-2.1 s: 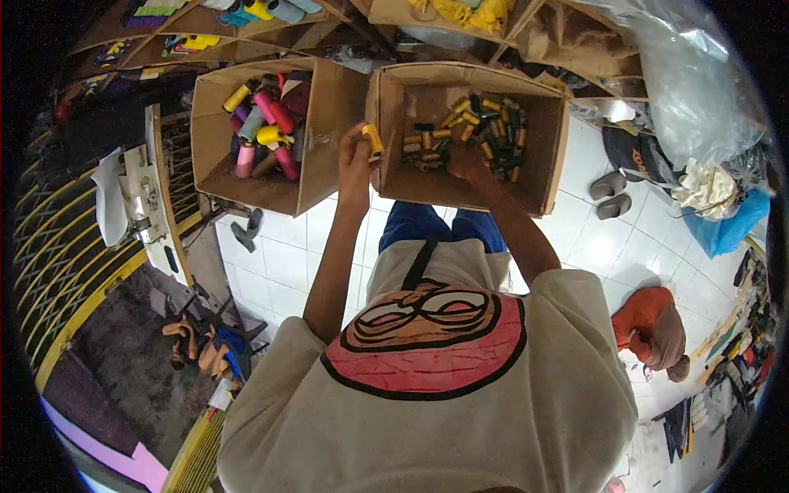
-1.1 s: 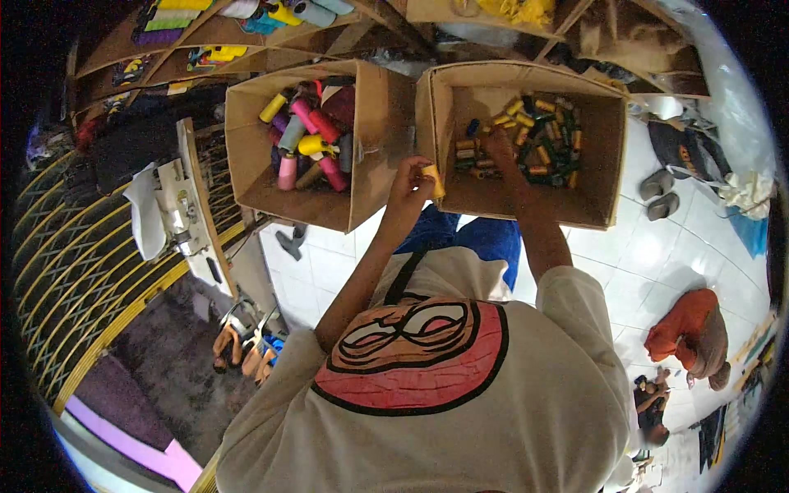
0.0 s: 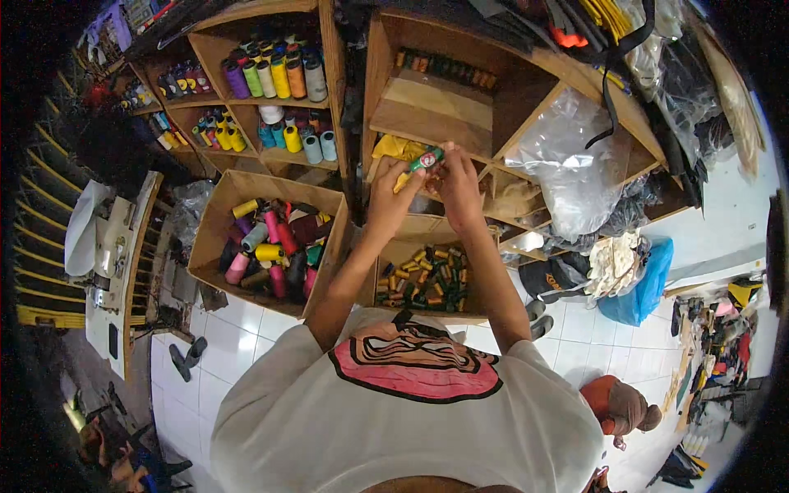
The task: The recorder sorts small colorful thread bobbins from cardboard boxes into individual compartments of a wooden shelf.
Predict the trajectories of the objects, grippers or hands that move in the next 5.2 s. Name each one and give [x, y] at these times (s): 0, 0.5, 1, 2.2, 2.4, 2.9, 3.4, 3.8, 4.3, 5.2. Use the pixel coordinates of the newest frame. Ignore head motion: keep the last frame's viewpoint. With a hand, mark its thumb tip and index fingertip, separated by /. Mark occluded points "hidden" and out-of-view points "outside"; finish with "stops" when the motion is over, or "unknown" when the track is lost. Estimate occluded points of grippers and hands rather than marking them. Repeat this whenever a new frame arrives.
yellow thread spool: [402, 181] [412, 158] [410, 107] [403, 117] [415, 105] [411, 118] [407, 119] [410, 119] [412, 118] [412, 111]
green thread spool: [428, 159] [439, 148] [468, 144] [441, 94] hidden hidden hidden hidden hidden hidden
left hand: [425, 170]/[415, 166] [424, 162]/[415, 139] [413, 107]/[404, 97] [409, 117]/[392, 108] [419, 111]/[403, 101] [418, 119]/[401, 113] stops
right hand: [444, 146]/[440, 150] [436, 148]/[435, 150] [455, 146]/[459, 147] [443, 90]/[428, 89] [465, 78]/[448, 79] [460, 83]/[446, 80] [451, 79]/[437, 77] [452, 77]/[439, 74] [447, 76]/[437, 74] [421, 114]/[423, 104]

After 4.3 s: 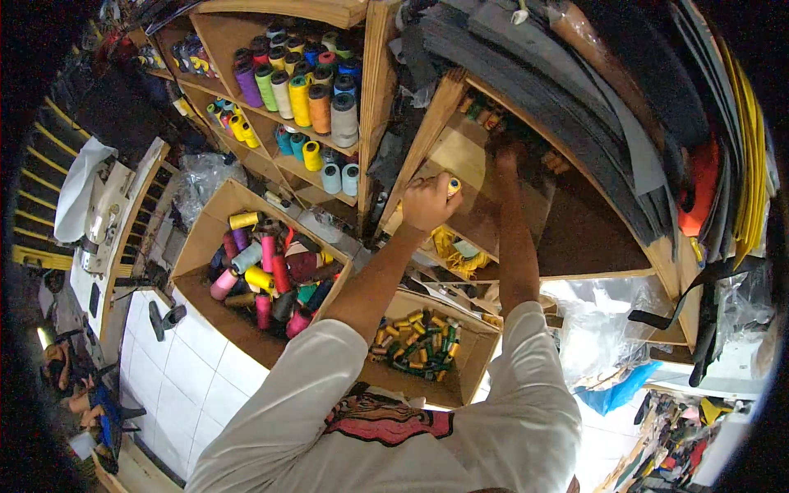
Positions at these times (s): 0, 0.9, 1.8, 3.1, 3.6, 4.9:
yellow thread spool: [454, 187] [457, 174] [545, 161] hidden hidden hidden
left hand: [457, 188]/[446, 174] [459, 182]/[446, 168] [497, 206]/[488, 183] [459, 195]/[451, 185] [460, 196]/[453, 186] [432, 276]/[433, 270]
right hand: [511, 128]/[500, 120] [466, 181]/[474, 166] [547, 158]/[540, 154] [504, 136]/[510, 131] [501, 137]/[507, 133] [479, 378]/[485, 365]

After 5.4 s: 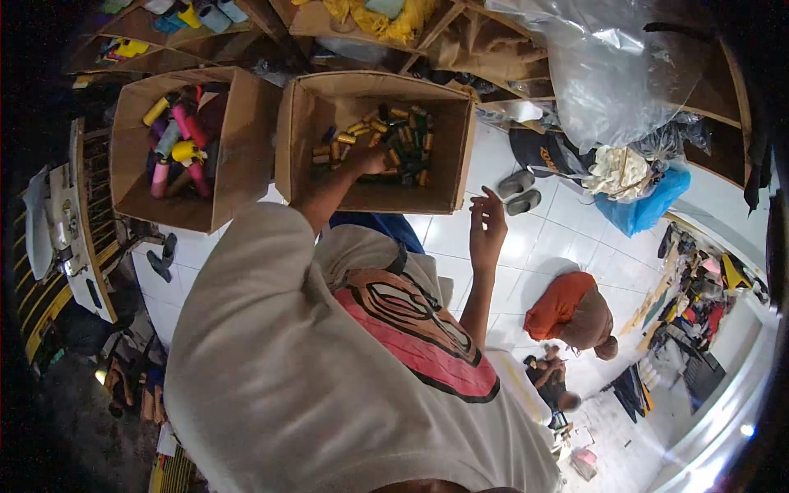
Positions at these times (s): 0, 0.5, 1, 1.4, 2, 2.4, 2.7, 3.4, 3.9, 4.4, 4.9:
cream thread spool: hidden hidden hidden hidden [389, 110] [394, 119] [330, 129] [197, 200] [197, 211] [178, 215] [164, 225]
green thread spool: hidden hidden hidden hidden hidden [362, 135] [289, 148] [158, 214] [155, 234] [139, 241] [135, 245]
left hand: [377, 156]/[378, 141] [387, 134]/[388, 121] [400, 124]/[399, 116] [401, 96]/[399, 91] [390, 99]/[387, 106] [382, 98]/[391, 105] [299, 101]/[318, 120] [162, 205]/[190, 153] [168, 234]/[172, 171] [153, 242]/[155, 178] unknown
right hand: [476, 198]/[481, 184] [477, 230]/[477, 217] [471, 232]/[466, 222] [476, 238]/[474, 228] [470, 210]/[468, 198] [404, 166]/[423, 133] [347, 169]/[364, 150] [243, 221]/[242, 206] [250, 227]/[255, 209] [243, 231]/[249, 214] [219, 249]/[227, 238]

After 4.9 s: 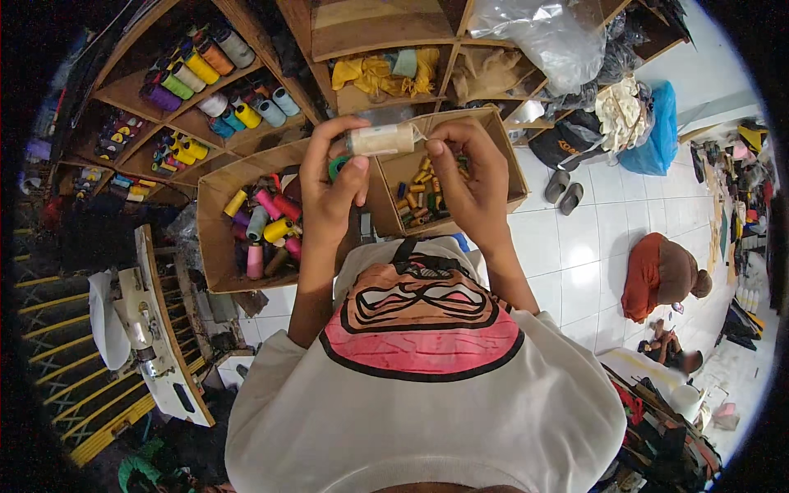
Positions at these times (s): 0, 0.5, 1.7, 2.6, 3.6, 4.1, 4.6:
cream thread spool: [381, 139] [380, 142] [376, 142] [398, 137] [420, 63] [398, 22] outside
green thread spool: [341, 166] [336, 169] [333, 167] [354, 164] [372, 66] [347, 22] [343, 29]
right hand: [431, 141]/[435, 135] [429, 141]/[429, 140] [442, 125]/[434, 121] [459, 134]/[437, 130] [424, 59]/[432, 45] [408, 15]/[410, 13] outside

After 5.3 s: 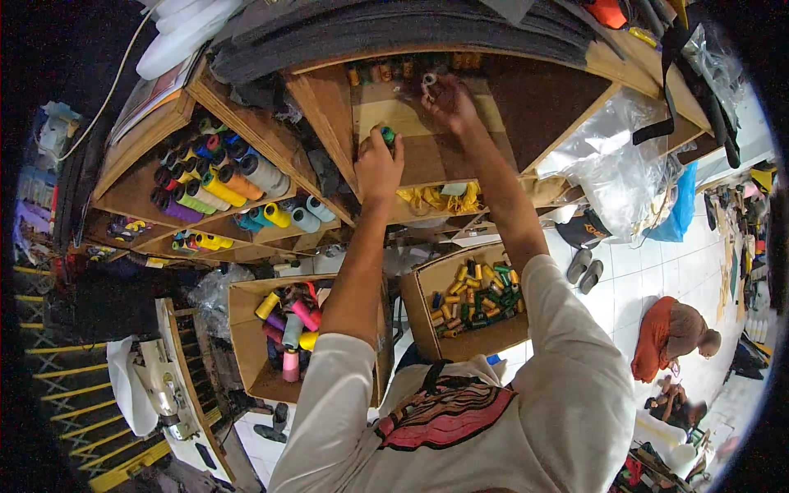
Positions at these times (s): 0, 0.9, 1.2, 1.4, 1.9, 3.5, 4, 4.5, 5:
green thread spool: [387, 136] [390, 135] [384, 139] [387, 137] [422, 126] hidden hidden hidden hidden
left hand: [399, 134]/[378, 126] [405, 129]/[382, 123] [401, 132]/[379, 126] [404, 131]/[381, 125] [412, 130]/[389, 124] [434, 131]/[418, 115] [399, 141]/[388, 128] [392, 147]/[383, 135] [397, 142]/[384, 126]
right hand: [443, 72]/[431, 71] [417, 69]/[431, 61] [416, 80]/[431, 76] [417, 76]/[430, 71] [435, 73]/[444, 65] [471, 77]/[487, 65] [439, 80]/[455, 65] [426, 86]/[438, 69] [433, 70]/[439, 53]

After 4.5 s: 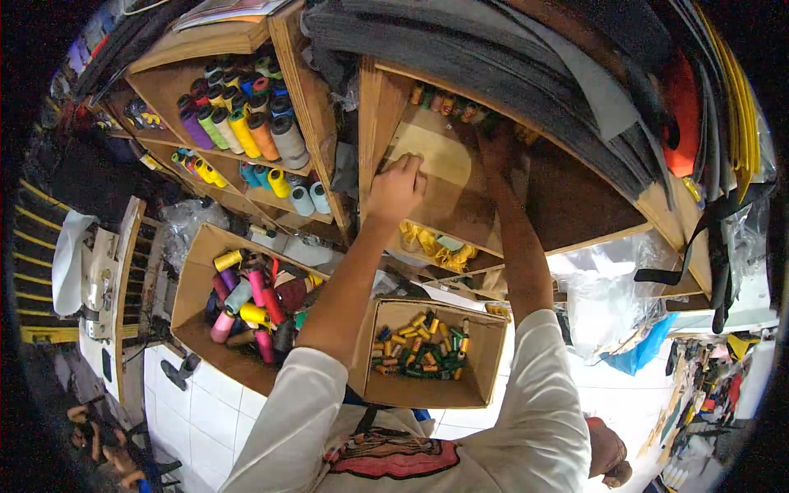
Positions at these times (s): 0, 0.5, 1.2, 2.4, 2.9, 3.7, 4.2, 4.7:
left hand: [417, 174]/[414, 160] [424, 172]/[420, 152] [423, 176]/[419, 157] [431, 277]/[425, 258] [414, 348]/[409, 344] [383, 332]/[379, 316] [394, 319]/[384, 314] [416, 317]/[412, 316]
right hand: [475, 134]/[494, 123] [489, 123]/[503, 110] [495, 126]/[505, 116] [476, 349]/[476, 342] [533, 363]/[525, 356] [481, 405]/[475, 393] [485, 411]/[477, 399] [496, 395]/[484, 384]

